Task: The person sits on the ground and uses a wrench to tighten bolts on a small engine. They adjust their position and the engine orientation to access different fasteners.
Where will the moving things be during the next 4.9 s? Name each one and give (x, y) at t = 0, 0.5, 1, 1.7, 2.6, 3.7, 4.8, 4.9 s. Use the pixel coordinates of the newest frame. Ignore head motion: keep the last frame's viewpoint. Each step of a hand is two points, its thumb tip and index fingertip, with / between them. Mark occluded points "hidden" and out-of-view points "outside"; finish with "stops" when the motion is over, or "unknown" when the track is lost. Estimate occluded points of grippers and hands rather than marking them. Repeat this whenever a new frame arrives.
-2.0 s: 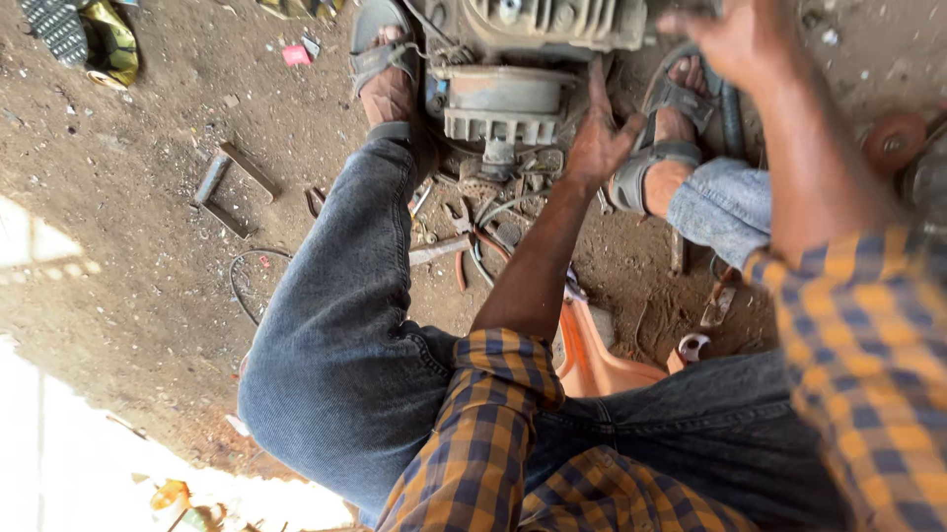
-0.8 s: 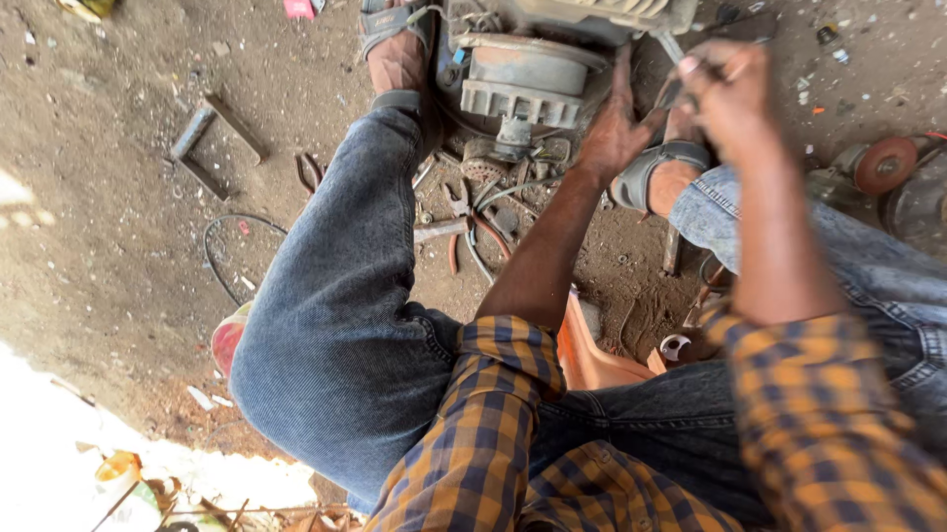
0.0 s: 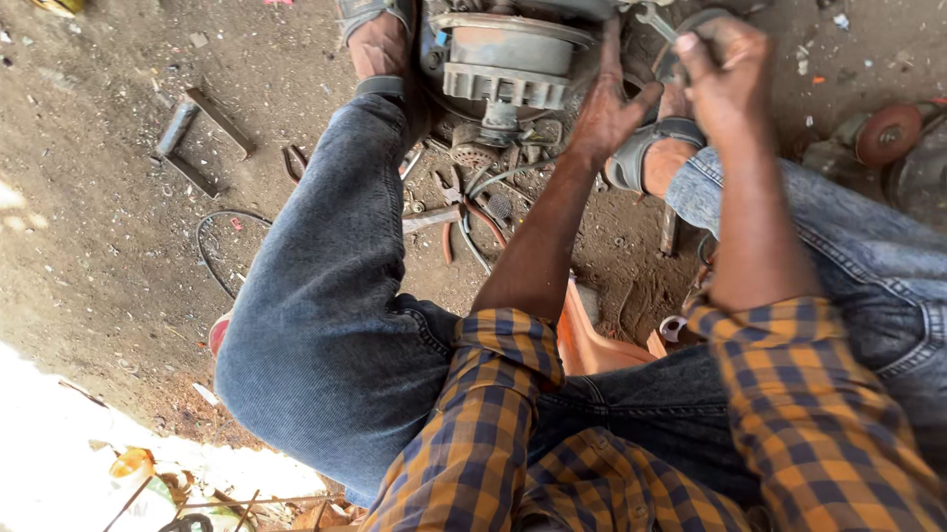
silver open-ended wrench: (673, 37) (663, 38) (664, 40) (665, 43) hidden (686, 9) (665, 39) (654, 43)
left hand: (662, 90)/(605, 11) (662, 85)/(601, 11) (660, 91)/(602, 14) (658, 100)/(606, 13) (664, 93)/(603, 15) (669, 81)/(606, 4) (652, 74)/outside (649, 77)/(614, 3)
right hand: (681, 38)/(681, 47) (666, 35)/(661, 49) (690, 17)/(689, 33) (673, 39)/(664, 61) outside (690, 7)/(695, 24) outside outside

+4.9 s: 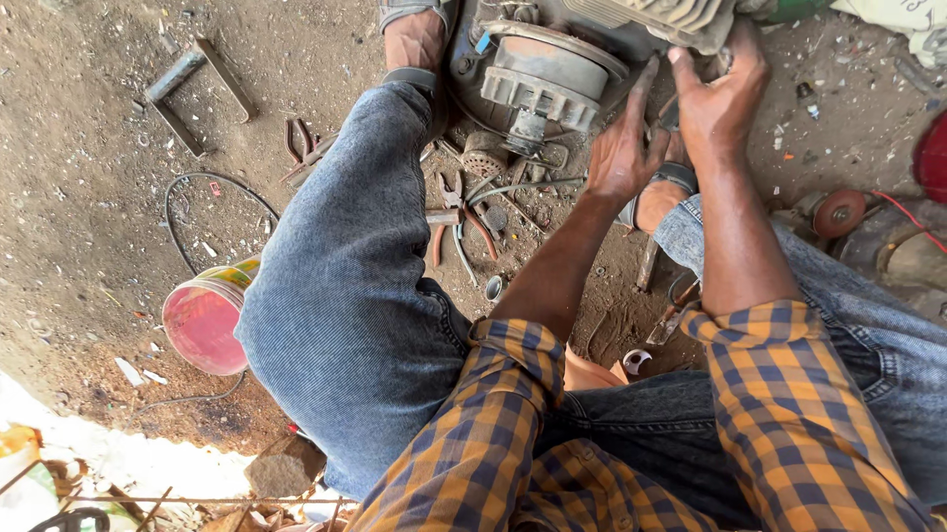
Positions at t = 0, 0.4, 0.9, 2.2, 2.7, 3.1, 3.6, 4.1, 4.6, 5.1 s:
silver open-ended wrench: (676, 103) (668, 99) (665, 100) (665, 104) (743, 104) (764, 105) (698, 107) (688, 94) (755, 56) (696, 104)
left hand: (661, 132)/(646, 62) (661, 133)/(646, 66) (664, 138)/(641, 63) (675, 147)/(646, 65) (677, 139)/(640, 67) (686, 133)/(627, 66) (688, 128)/(631, 59) (679, 131)/(628, 60) (683, 127)/(627, 62) (686, 134)/(633, 60)
right hand: (680, 56)/(704, 28) (676, 56)/(692, 29) (663, 55)/(685, 37) (667, 54)/(696, 32) (793, 74)/(770, 67) (763, 129)/(773, 108) (707, 123)/(708, 108) (694, 107)/(693, 100) (775, 70)/(773, 65) (696, 128)/(697, 101)

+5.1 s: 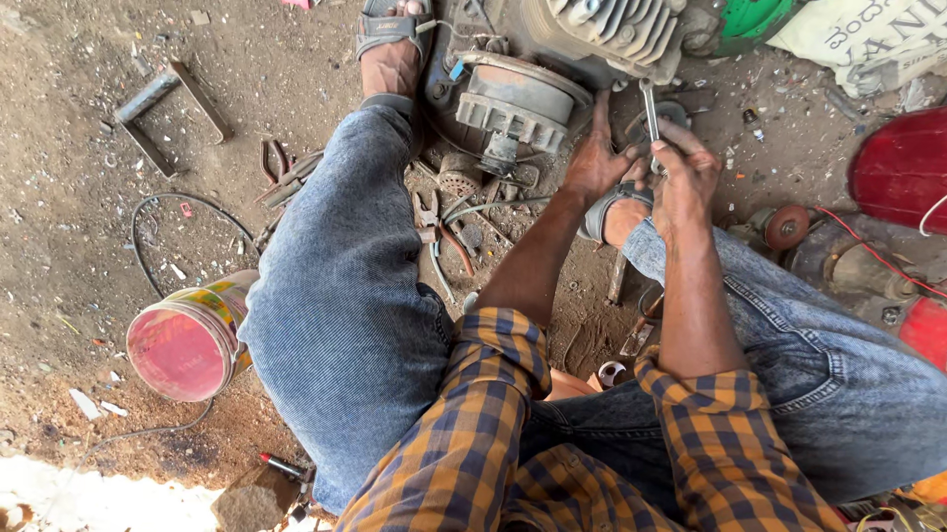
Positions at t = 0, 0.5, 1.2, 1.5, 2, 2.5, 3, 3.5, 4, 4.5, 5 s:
silver open-ended wrench: (653, 124) (657, 108) (673, 117) (646, 123) (640, 111) (642, 111) (681, 77) (660, 69) (650, 53) (625, 78) (602, 106)
left hand: (645, 151)/(596, 84) (640, 151)/(597, 83) (645, 148)/(591, 84) (643, 149)/(597, 82) (642, 145)/(597, 82) (639, 151)/(599, 85) (631, 152)/(591, 88) (620, 146)/(572, 80) (572, 147)/(557, 133) (525, 139)/(518, 117) (526, 109)/(522, 65)
right hand: (654, 145)/(653, 122) (666, 121)/(664, 105) (668, 141)/(667, 123) (650, 139)/(644, 128) (643, 126)/(636, 118) (642, 117)/(634, 114) (678, 73)/(679, 63) (664, 65)/(677, 62) (666, 45)/(663, 47) (626, 81)/(620, 80) (606, 119)/(608, 104)

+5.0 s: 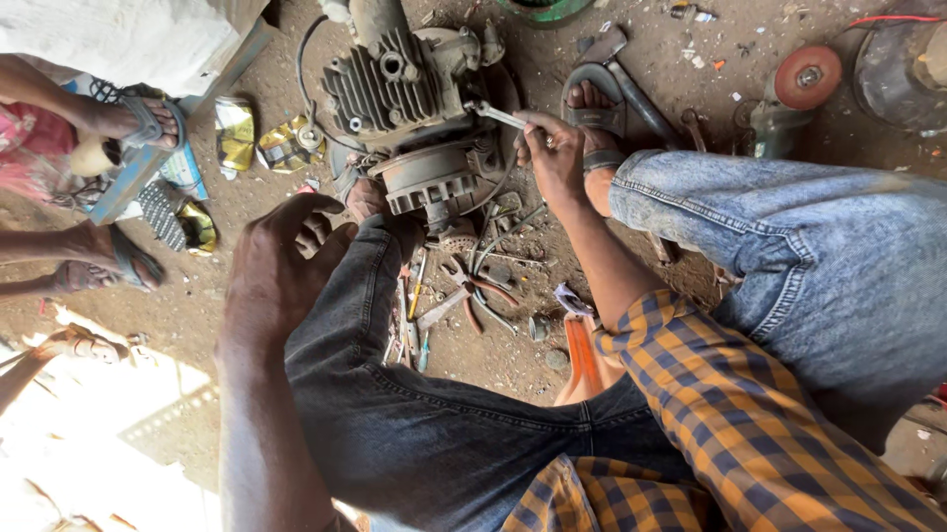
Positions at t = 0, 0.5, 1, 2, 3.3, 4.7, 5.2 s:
silver open-ended wrench: (512, 121) (503, 116) (506, 67) (480, 97) (543, 86) (498, 130) (498, 122)
small grey finned engine: (411, 118) (411, 118) (411, 118) (411, 118) (411, 118) (431, 98) (432, 99)
left hand: (353, 230)/(338, 206) (352, 235)/(334, 213) (352, 242)/(335, 214) (342, 242)/(324, 215) (338, 244)/(324, 208) (409, 30)/(389, 42) (417, 31)/(393, 43)
right hand: (524, 127)/(516, 115) (518, 119)/(510, 109) (513, 51)/(516, 51) (475, 105)/(472, 78) (553, 72)/(538, 73) (494, 133)/(497, 121) (498, 128)/(500, 117)

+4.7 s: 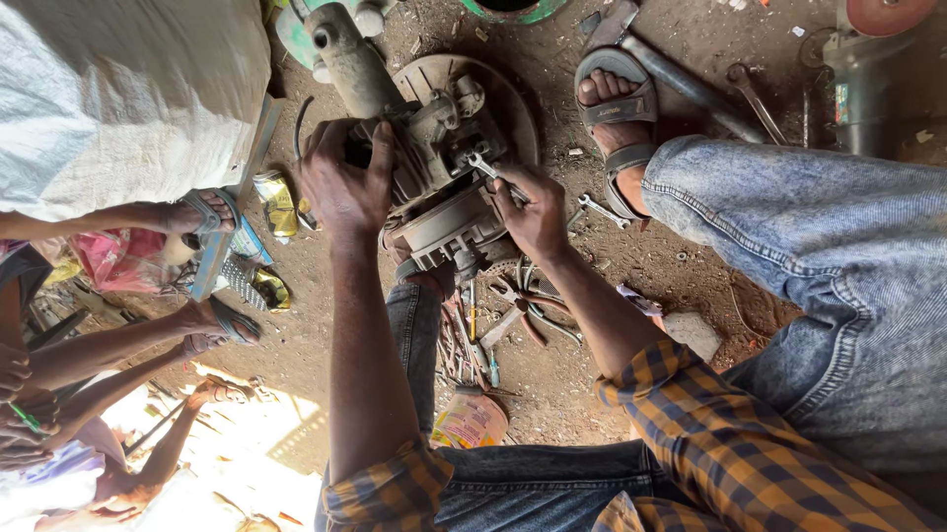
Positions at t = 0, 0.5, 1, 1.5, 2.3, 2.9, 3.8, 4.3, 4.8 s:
silver open-ended wrench: (497, 177) (495, 169) (490, 133) (532, 152) (521, 139) (505, 119) (485, 95) (470, 106) (474, 93)
small grey finned engine: (422, 166) (421, 169) (418, 171) (427, 159) (440, 155) (439, 133) (429, 137) stops
left hand: (379, 120)/(365, 133) (386, 122)/(367, 136) (393, 123)/(375, 137) (384, 115)/(368, 121) (382, 109)/(367, 124) (389, 98)/(370, 108) (379, 108)/(367, 117) (380, 113)/(367, 125) (387, 109)/(372, 121)
right hand: (494, 181)/(494, 169) (497, 174)/(497, 162) (501, 134)/(510, 113) (539, 159)/(535, 163) (515, 151)/(514, 143) (504, 126)/(503, 109) (474, 111)/(474, 94) (462, 126)/(464, 123) (465, 123)/(465, 121)

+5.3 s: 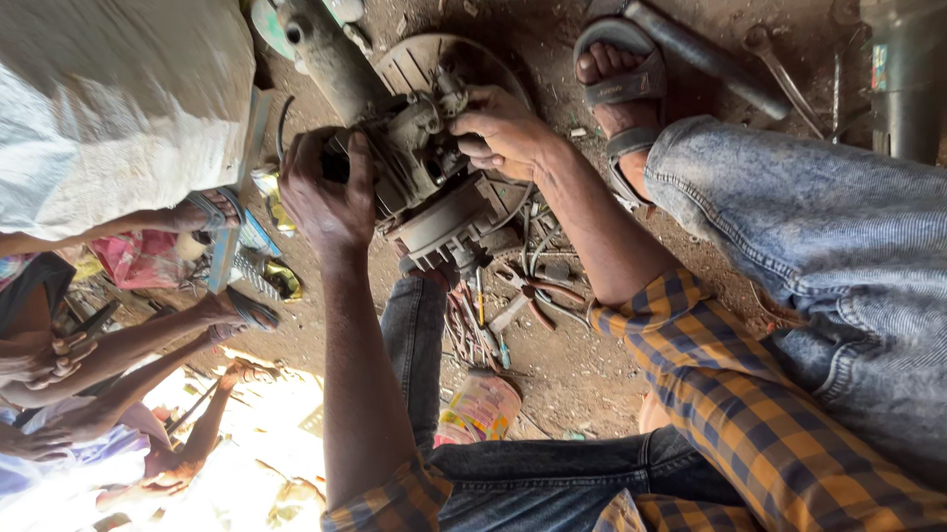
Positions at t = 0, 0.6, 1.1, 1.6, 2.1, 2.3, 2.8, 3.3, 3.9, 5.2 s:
silver open-ended wrench: (450, 95) (452, 90) (458, 81) (457, 84) (481, 106) (478, 95) (510, 109) (472, 131) (476, 120) (505, 125)
small grey finned engine: (402, 157) (406, 158) (409, 155) (409, 159) (410, 161) (410, 157) (411, 159) (402, 173) (396, 177) (399, 161)
left hand: (355, 134)/(346, 146) (356, 132)/(347, 143) (363, 131)/(352, 143) (365, 136)/(353, 144) (363, 134)/(353, 146) (361, 134)/(353, 146) (357, 127)/(350, 141) (358, 129)/(346, 135) (371, 120)/(355, 132) (392, 94)/(374, 101)
right hand: (457, 132)/(457, 131) (458, 132)/(453, 121) (456, 129)/(463, 119) (455, 132)/(463, 119) (469, 140)/(470, 136) (467, 134)/(473, 130) (507, 112)/(480, 115) (473, 141)/(472, 136) (472, 123)/(478, 140) (486, 112)/(499, 128)

